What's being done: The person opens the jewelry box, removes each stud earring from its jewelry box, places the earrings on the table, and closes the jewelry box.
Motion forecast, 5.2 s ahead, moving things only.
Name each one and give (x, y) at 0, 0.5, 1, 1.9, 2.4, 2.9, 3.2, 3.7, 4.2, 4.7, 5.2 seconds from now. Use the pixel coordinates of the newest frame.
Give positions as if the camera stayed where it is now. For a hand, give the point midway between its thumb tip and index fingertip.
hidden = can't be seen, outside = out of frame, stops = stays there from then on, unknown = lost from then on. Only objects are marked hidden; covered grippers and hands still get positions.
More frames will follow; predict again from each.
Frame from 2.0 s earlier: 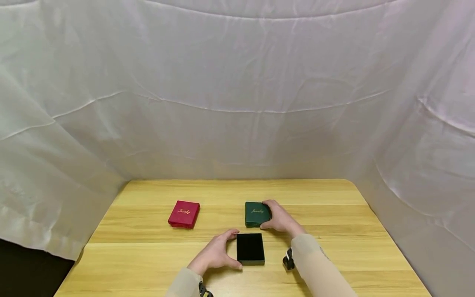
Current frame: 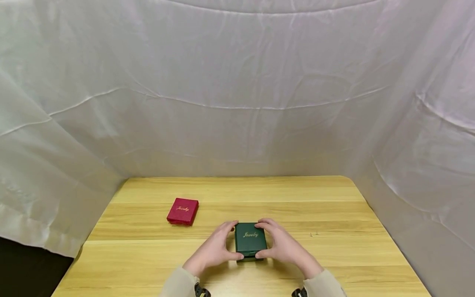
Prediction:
green jewelry box lid: (250, 237) (249, 241) (250, 241) (248, 242) (248, 244) (248, 244) (249, 244) (248, 244) (251, 243) (264, 239) (279, 234)
left hand: (242, 237) (242, 241) (242, 242) (241, 244) (241, 245) (241, 246) (241, 246) (241, 246) (244, 246) (257, 240) (271, 236)
right hand: (256, 239) (254, 243) (253, 244) (252, 245) (253, 247) (253, 247) (253, 247) (253, 248) (255, 246) (268, 241) (284, 234)

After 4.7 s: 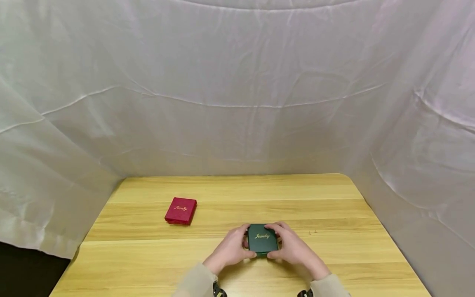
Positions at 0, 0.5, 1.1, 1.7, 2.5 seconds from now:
green jewelry box lid: (263, 238) (278, 232) (286, 232) (292, 231) (292, 232)
left hand: (255, 239) (270, 235) (277, 234) stops
right hand: (266, 239) (283, 233) (293, 233) (297, 232) (295, 225)

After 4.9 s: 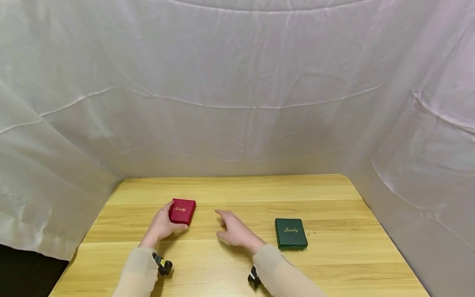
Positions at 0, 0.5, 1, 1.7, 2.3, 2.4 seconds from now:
red jewelry box lid: (181, 210) (184, 212) (193, 216) (199, 216) (214, 221) (216, 222)
left hand: (182, 213) (182, 216) (190, 219) (197, 220) (210, 226) (213, 227)
right hand: (218, 221) (209, 220) (205, 220) (210, 219) (225, 223) (227, 225)

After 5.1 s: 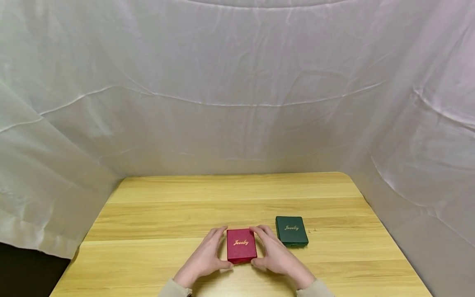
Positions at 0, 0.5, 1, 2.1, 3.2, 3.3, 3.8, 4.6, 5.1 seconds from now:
right hand: (251, 243) (242, 243) (241, 245) (241, 246) (246, 245) stops

